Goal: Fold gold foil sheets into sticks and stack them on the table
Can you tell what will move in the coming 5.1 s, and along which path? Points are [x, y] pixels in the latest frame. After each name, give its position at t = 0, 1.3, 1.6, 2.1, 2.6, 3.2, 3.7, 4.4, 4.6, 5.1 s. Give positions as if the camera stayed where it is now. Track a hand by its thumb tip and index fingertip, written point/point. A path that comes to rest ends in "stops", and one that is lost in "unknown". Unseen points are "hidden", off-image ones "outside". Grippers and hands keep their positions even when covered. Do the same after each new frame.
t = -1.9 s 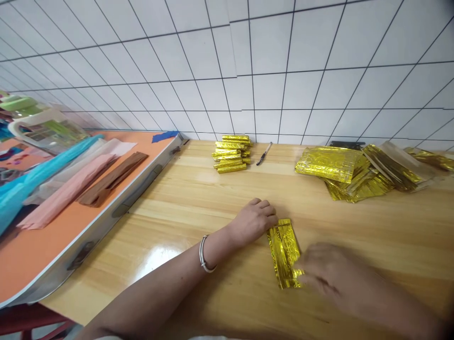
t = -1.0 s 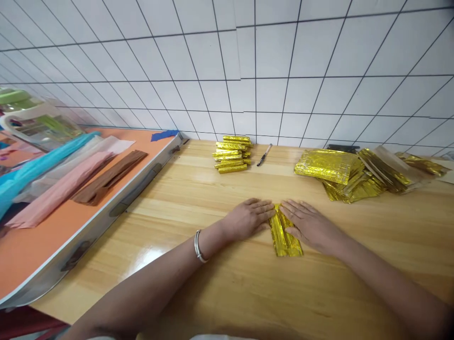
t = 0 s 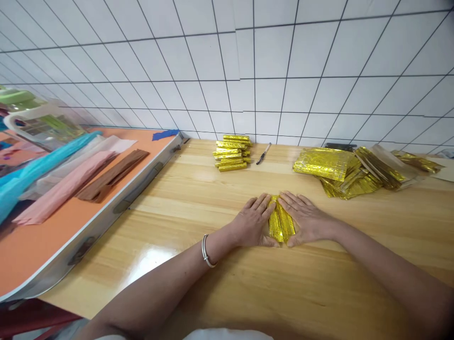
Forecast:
left hand: [278, 249]/[276, 203] [274, 249]/[282, 218] [274, 251]/[282, 217] [273, 251]/[281, 217] [273, 247]/[284, 236] [278, 243]/[280, 237] [274, 232]/[275, 234] [275, 231]/[270, 233] stops
right hand: [291, 245]/[280, 200] [291, 244]/[280, 199] [299, 246]/[289, 207] [305, 241]/[289, 236] [301, 240]/[291, 236] [298, 236]/[292, 234] [296, 232]/[295, 236] stops

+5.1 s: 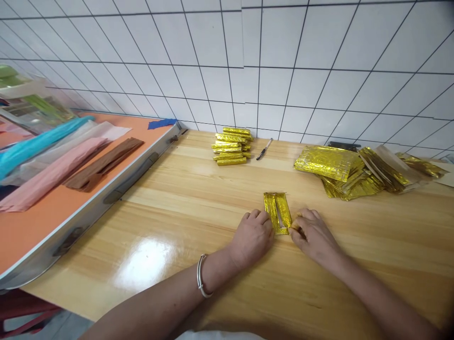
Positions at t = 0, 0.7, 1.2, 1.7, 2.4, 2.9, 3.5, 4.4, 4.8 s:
left hand: [273, 229]/[270, 231] [278, 245]/[277, 243] [277, 250]/[280, 244] [277, 252]/[288, 239] [277, 250]/[288, 238] [277, 249]/[288, 238] [277, 249]/[289, 238] [261, 254]/[275, 246] [263, 257]/[276, 248]
right hand: [292, 229]/[296, 235] [292, 230]/[292, 226] [291, 237]/[284, 231] [295, 236]/[292, 228] [297, 233]/[296, 233] [297, 234]/[296, 233] [302, 236]/[294, 234] [298, 237]/[290, 232] [296, 233]/[292, 227]

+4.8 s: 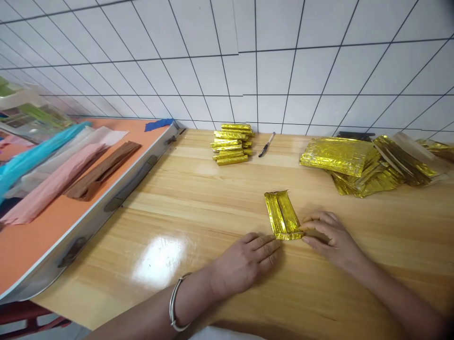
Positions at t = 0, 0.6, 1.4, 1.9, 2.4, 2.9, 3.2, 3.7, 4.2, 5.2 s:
left hand: [270, 266]/[284, 254] [271, 269]/[282, 254] [277, 237]/[276, 237] [274, 236]/[274, 237] [273, 237]/[271, 236] [275, 243]/[287, 237] [282, 251]/[289, 241] [293, 283]/[300, 255] [293, 282]/[301, 252] [301, 273]/[303, 245]

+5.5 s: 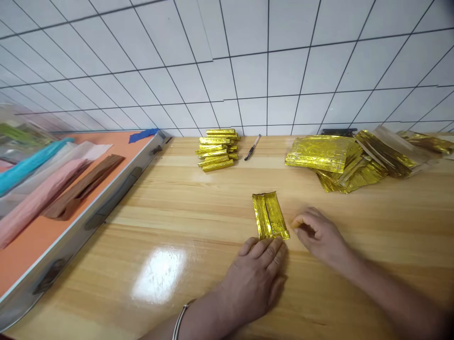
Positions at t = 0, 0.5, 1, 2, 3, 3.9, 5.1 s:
gold foil sheet: [270, 215] [268, 214] [268, 216] [259, 222] [256, 218] stops
left hand: [287, 279]/[290, 248] [285, 284]/[286, 251] [269, 295]/[280, 254] [240, 221]/[250, 212] [229, 230]/[244, 219] [237, 223]/[246, 207] [235, 224]/[244, 216]
right hand: [298, 230]/[293, 232] [289, 257]/[274, 238] [290, 266]/[277, 243] [284, 234]/[274, 225] [282, 245]/[269, 226] [280, 234]/[272, 211] [279, 231]/[274, 209]

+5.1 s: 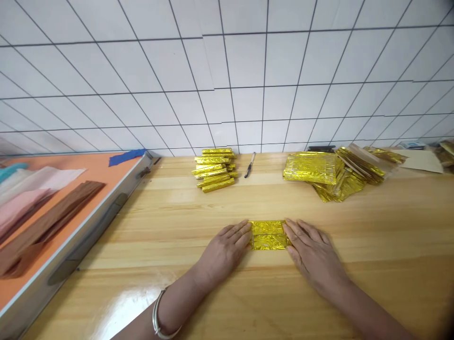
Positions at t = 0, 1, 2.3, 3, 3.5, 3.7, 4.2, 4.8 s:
left hand: [249, 246]/[256, 235] [247, 253]/[256, 235] [244, 256]/[250, 252] [248, 253]/[255, 246] [249, 253]/[255, 246] [249, 255]/[256, 247] [246, 249]/[253, 247] [257, 252]/[262, 247]
right hand: [293, 246]/[285, 224] [295, 248]/[287, 228] [304, 249]/[291, 245] [299, 247]/[292, 242] [296, 243]/[294, 244] stops

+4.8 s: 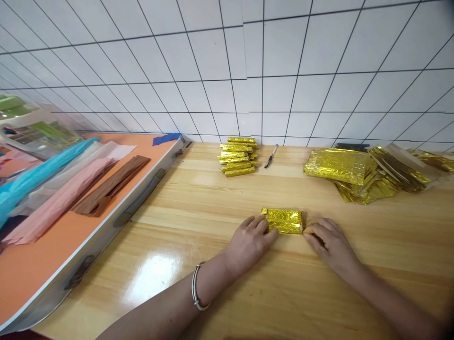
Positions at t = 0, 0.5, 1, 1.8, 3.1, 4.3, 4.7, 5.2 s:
left hand: [270, 236]/[275, 233] [269, 234]/[271, 235] [259, 230]/[262, 229] [260, 233]/[265, 233] [261, 228]/[261, 233] [260, 230]/[264, 233] [263, 241]/[268, 240] [268, 253]/[278, 238]
right hand: [308, 235]/[306, 236] [308, 235]/[306, 237] [308, 234]/[307, 237] [308, 235]/[307, 238] [307, 231]/[309, 236] [312, 236]/[305, 236] [318, 246]/[304, 239] [306, 250]/[284, 235]

